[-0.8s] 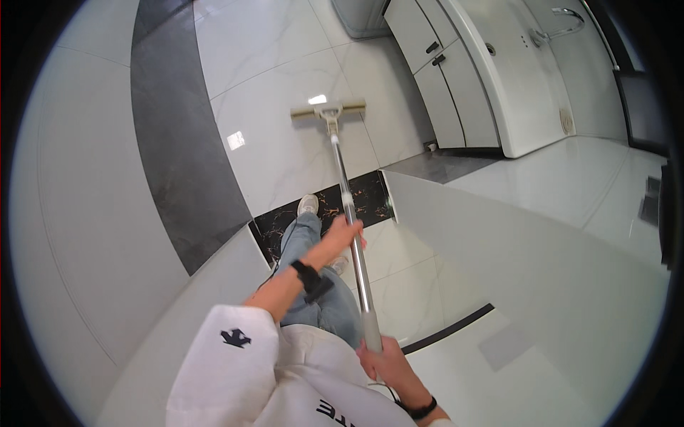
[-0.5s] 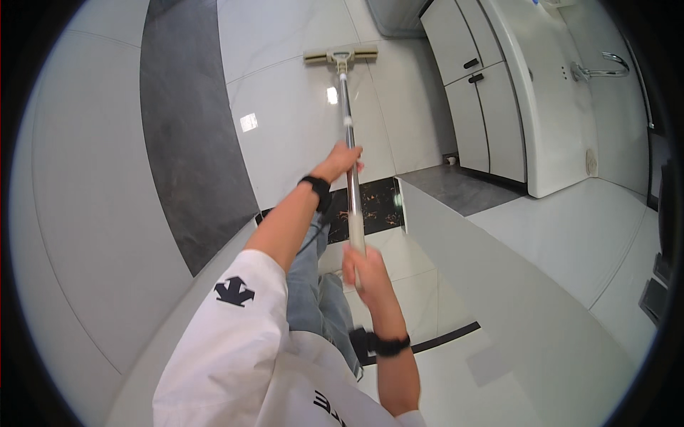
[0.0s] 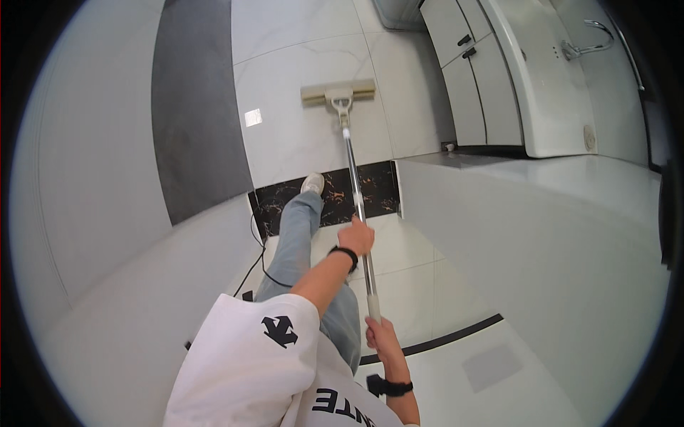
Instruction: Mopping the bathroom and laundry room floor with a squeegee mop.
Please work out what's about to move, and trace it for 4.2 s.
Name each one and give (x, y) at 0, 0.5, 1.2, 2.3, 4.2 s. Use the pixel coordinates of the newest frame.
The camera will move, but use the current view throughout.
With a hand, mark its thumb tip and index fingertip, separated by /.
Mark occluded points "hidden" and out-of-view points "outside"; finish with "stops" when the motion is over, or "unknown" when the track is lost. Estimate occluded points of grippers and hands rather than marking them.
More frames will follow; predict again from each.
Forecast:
sponge squeegee mop with metal handle: (358, 199) (376, 303) (294, 95) (360, 304) (394, 314)
left hand: (370, 230)/(356, 226) (387, 344)/(382, 342) (313, 124)/(312, 132) (386, 348)/(383, 346) (394, 334)/(386, 328)
right hand: (368, 318)/(371, 327) (385, 409)/(388, 409) (313, 194)/(323, 192) (404, 385)/(414, 381) (406, 393)/(407, 391)

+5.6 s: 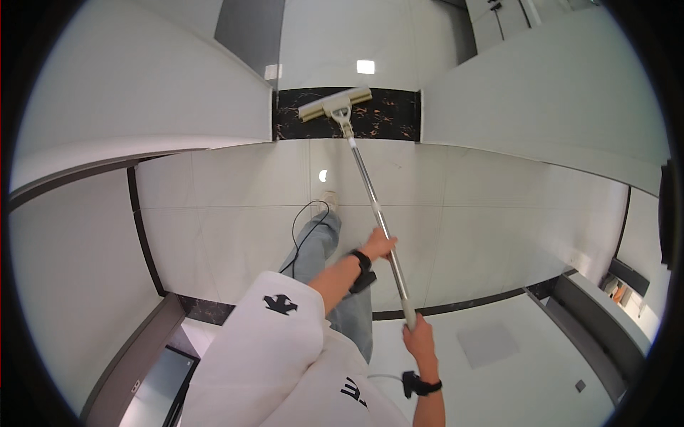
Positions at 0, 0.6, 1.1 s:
sponge squeegee mop with metal handle: (376, 207) (341, 240) (346, 229)
left hand: (396, 240)/(386, 237) (359, 272)/(359, 276) (358, 233)/(356, 234)
right hand: (405, 326)/(413, 321) (383, 366)/(393, 358) (389, 352)/(405, 343)

